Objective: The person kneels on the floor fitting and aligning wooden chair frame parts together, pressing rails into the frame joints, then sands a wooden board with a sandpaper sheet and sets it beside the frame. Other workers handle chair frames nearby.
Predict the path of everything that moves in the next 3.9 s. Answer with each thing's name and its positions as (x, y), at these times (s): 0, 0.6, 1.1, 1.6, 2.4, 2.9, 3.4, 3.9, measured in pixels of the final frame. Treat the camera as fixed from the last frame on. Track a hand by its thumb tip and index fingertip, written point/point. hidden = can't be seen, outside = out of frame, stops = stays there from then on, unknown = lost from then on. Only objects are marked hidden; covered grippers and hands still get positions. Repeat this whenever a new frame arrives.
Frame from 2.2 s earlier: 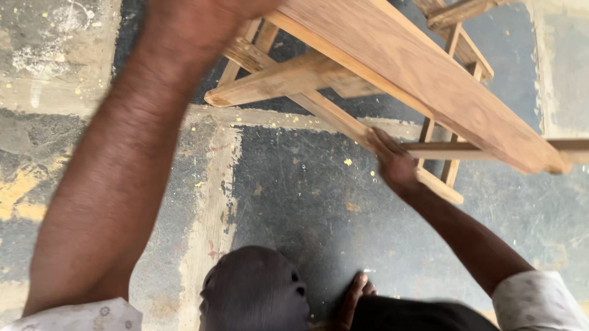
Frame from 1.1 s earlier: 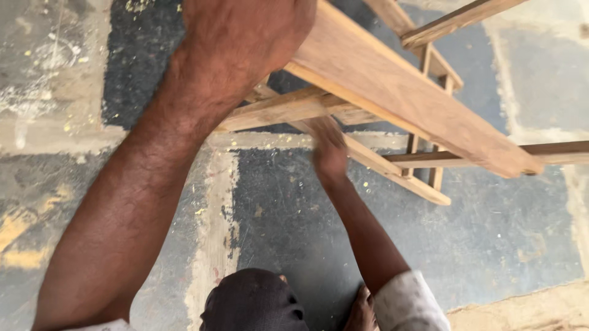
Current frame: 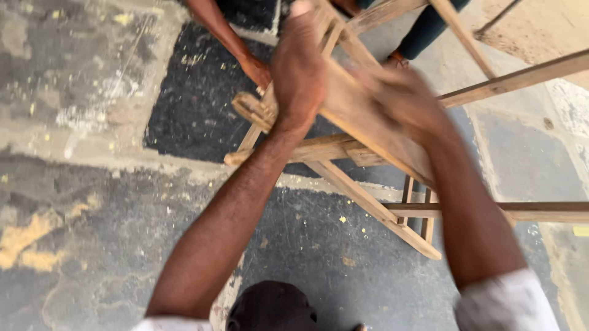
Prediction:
left hand: (304, 16)/(307, 5) (287, 23)/(291, 17) (283, 41)/(274, 31) unknown
right hand: (356, 74)/(339, 68) (351, 73)/(342, 70) (359, 94)/(351, 87) (276, 66)/(273, 54) (362, 72)/(353, 78) (364, 68)/(350, 59) (392, 60)/(364, 57) (395, 56)/(373, 64)

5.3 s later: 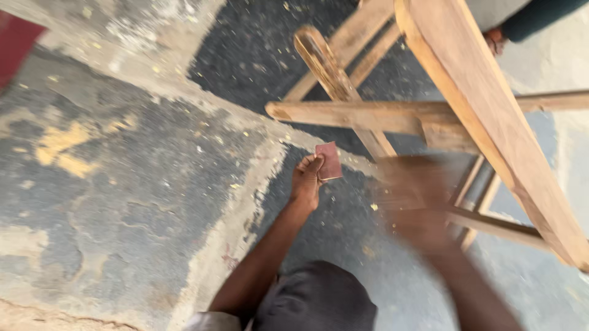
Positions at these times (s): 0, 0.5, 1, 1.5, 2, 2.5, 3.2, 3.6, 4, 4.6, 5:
small reddish-brown sandpaper piece: (329, 161) (431, 128) (440, 127) (449, 126) hidden hidden hidden (397, 203) (476, 138) (485, 132) (487, 133)
left hand: (320, 155)/(322, 160) (317, 173)/(328, 168) (295, 198)/(305, 195) (305, 224)/(313, 220) (303, 239)/(309, 240) (296, 270)/(300, 266) (283, 239)/(287, 230) (376, 157)/(374, 107) (355, 158)/(356, 136) outside outside/(464, 4)
right hand: (392, 167)/(401, 140) (385, 146)/(380, 123) (377, 152)/(363, 127) (399, 150)/(390, 124) (354, 126)/(349, 105) (359, 135)/(348, 113) (358, 147)/(341, 123) (430, 225)/(434, 196) (497, 152)/(475, 136) (505, 143)/(479, 127) (509, 141)/(480, 130)

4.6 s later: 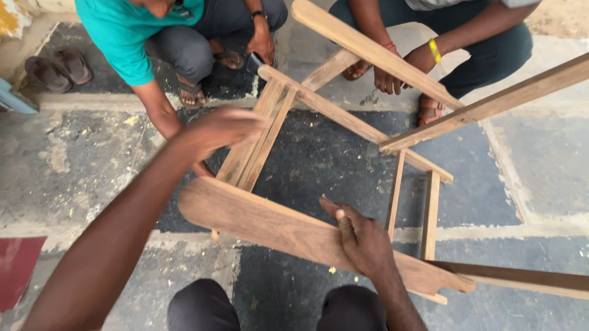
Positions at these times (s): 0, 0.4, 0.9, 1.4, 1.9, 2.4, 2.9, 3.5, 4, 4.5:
small reddish-brown sandpaper piece: (329, 206) (330, 207) (333, 208) (334, 211) (333, 210) (334, 209) (334, 209) (330, 205) (361, 204) (253, 156)
left hand: (254, 124)/(257, 127) (305, 101)/(301, 106) (271, 189)/(259, 176) (270, 200)/(260, 184) (270, 199)/(260, 185) (273, 198)/(262, 184) (273, 198)/(262, 184) (275, 193)/(265, 181) (263, 178)/(249, 184) (219, 151)/(224, 146)
right hand: (341, 211)/(328, 201) (341, 210)/(331, 202) (340, 211)/(331, 203) (342, 215)/(337, 210) (343, 213)/(337, 209) (344, 215)/(339, 209) (344, 214)/(340, 210) (342, 211)/(334, 202) (363, 214)/(359, 206) (252, 166)/(251, 161)

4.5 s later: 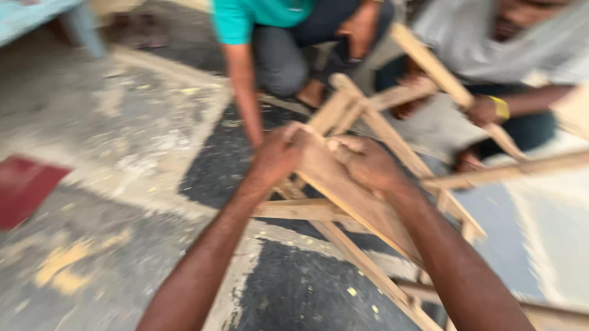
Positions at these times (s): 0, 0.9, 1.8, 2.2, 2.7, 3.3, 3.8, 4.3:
small reddish-brown sandpaper piece: (339, 144) (410, 198) (381, 140) (376, 123) (381, 188) (435, 227) (485, 272) (467, 281)
left hand: (308, 131)/(308, 130) (313, 129)/(310, 115) (337, 146)/(321, 151) (334, 147)/(320, 152) (335, 145)/(319, 150) (335, 136)/(320, 142) (336, 135)/(318, 141) (337, 135)/(314, 135)
right hand: (338, 152)/(331, 150) (401, 199)/(390, 186) (383, 169)/(379, 136) (374, 140)/(373, 126) (381, 186)/(368, 187) (423, 231)/(413, 219) (470, 263)/(461, 250) (444, 303)/(442, 276)

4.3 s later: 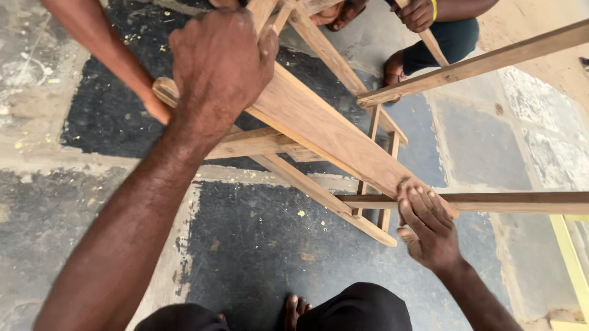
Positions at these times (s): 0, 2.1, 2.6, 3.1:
small reddish-brown sandpaper piece: (408, 187) (270, 164) (282, 172) (259, 159)
right hand: (387, 210)/(387, 185) (281, 181)/(268, 176) (279, 176)/(266, 163) (276, 178)/(263, 167)

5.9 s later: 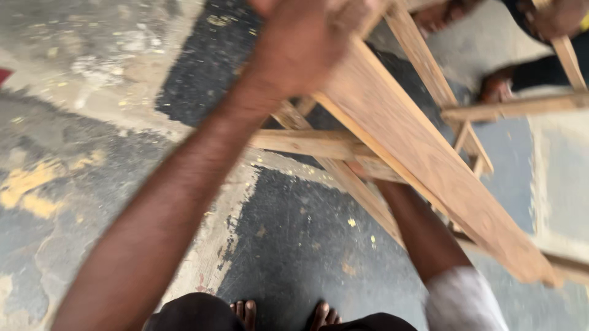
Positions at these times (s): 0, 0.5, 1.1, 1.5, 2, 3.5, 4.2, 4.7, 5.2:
small reddish-brown sandpaper piece: hidden hidden (384, 213) (380, 219) (395, 274) hidden hidden (389, 276) hidden
right hand: (355, 142)/(352, 137) (365, 172)/(359, 171) (365, 188)/(359, 188) (374, 226)/(373, 208) (403, 280)/(405, 274) (362, 246)/(361, 239) (367, 268)/(359, 257) (383, 268)/(379, 257) (393, 272)/(389, 269)

